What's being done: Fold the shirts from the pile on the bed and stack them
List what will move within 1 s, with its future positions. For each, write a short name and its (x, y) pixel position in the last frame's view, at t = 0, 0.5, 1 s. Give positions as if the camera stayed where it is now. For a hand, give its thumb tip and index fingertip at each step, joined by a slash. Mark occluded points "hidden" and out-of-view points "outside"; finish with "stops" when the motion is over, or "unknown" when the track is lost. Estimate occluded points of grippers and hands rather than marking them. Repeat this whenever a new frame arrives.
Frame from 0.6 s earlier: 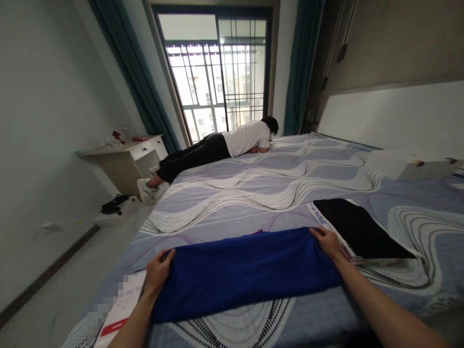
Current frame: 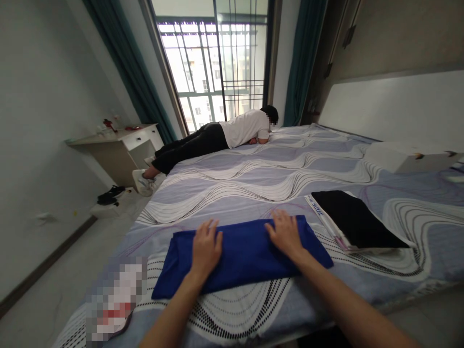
left hand: (215, 232)/(213, 220) (203, 241)/(199, 229) (167, 245)/(165, 252)
right hand: (270, 225)/(272, 212) (280, 225)/(284, 215) (303, 222)/(306, 222)

